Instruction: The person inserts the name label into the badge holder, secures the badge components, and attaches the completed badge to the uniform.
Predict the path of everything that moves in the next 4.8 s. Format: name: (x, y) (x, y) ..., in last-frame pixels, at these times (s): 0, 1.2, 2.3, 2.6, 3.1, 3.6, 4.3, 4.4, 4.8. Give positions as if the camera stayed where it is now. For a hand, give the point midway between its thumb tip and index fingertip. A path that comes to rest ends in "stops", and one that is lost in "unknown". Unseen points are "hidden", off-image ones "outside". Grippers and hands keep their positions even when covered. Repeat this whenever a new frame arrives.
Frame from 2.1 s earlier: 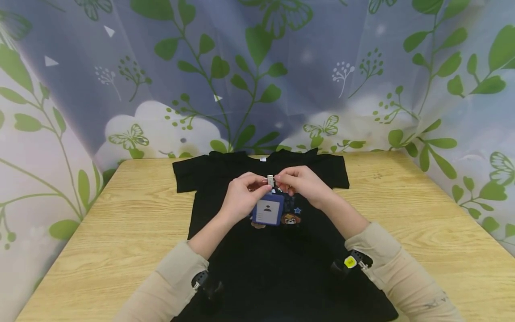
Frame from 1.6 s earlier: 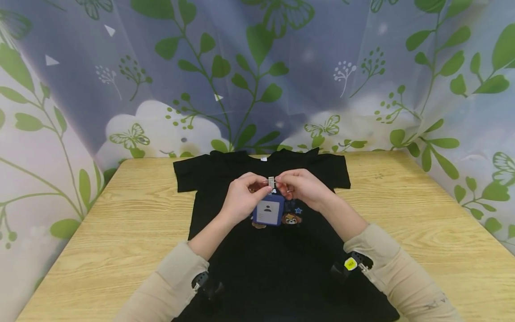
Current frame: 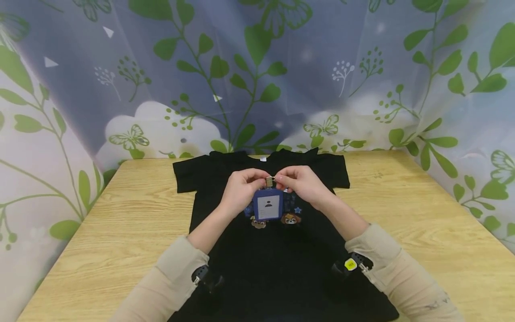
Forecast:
blue ID badge holder with metal clip: (268, 206) (269, 205) (270, 205) (267, 204) (252, 210) (241, 208) (240, 204) (240, 205) (235, 207)
left hand: (267, 178) (266, 178) (267, 172) (265, 171) (251, 172) (239, 173) (239, 165) (239, 166) (232, 169)
right hand: (276, 179) (274, 180) (276, 176) (273, 175) (259, 174) (246, 176) (246, 169) (246, 170) (240, 171)

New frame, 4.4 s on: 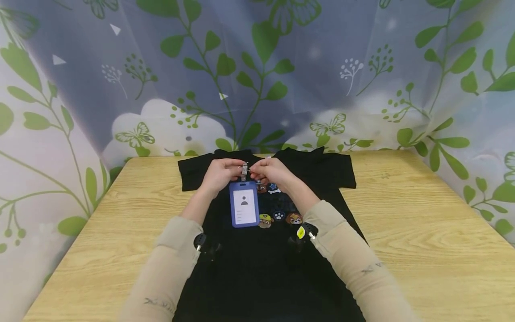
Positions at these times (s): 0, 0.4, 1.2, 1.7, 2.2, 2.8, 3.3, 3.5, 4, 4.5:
blue ID badge holder with metal clip: (245, 204) (240, 206) (228, 211) stops
left hand: (244, 165) (237, 168) (226, 177) (227, 177) stops
right hand: (251, 169) (245, 170) (236, 182) (239, 182) stops

